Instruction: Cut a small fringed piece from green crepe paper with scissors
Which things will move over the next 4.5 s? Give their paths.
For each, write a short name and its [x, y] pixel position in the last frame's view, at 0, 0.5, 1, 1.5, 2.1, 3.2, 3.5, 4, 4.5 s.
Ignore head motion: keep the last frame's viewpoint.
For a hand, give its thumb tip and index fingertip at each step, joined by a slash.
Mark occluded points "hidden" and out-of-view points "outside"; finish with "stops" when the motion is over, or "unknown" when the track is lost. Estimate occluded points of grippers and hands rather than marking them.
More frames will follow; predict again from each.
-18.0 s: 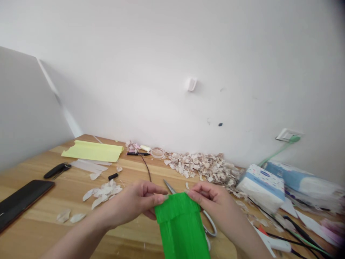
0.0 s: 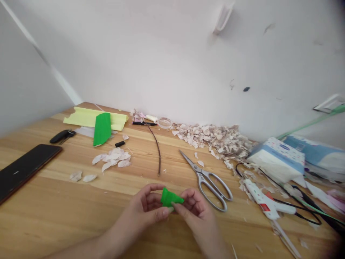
small green crepe paper strip: [171, 198] [171, 201] [170, 205] [170, 205] [171, 208] [167, 202] [168, 202] [167, 204] [167, 201]
left hand: [171, 210]/[167, 191] [172, 211]/[170, 202] [170, 207]/[168, 200] [169, 206]/[168, 202] [171, 206]/[169, 218] [171, 208]/[180, 206] [170, 207]/[180, 207] [175, 214]/[180, 216] [172, 208]/[180, 215]
right hand: [174, 202]/[180, 203] [172, 207]/[183, 199] [172, 205]/[180, 201] [173, 204]/[182, 203] [179, 207]/[175, 208] [180, 213]/[167, 198] [178, 213]/[167, 197] [177, 215]/[167, 200] [178, 213]/[168, 196]

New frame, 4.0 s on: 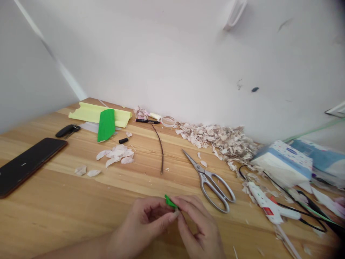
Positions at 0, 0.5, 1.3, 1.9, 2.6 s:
small green crepe paper strip: [170, 202] [170, 199] [166, 198] [177, 213] [177, 213]
left hand: [178, 213]/[183, 215] [175, 206]/[182, 214] [173, 203]/[179, 221] [174, 214]/[177, 229] [175, 211]/[179, 230]
right hand: [180, 214]/[170, 198] [181, 212]/[171, 194] [180, 215]/[166, 198] [175, 201]/[178, 210] [176, 197]/[179, 209]

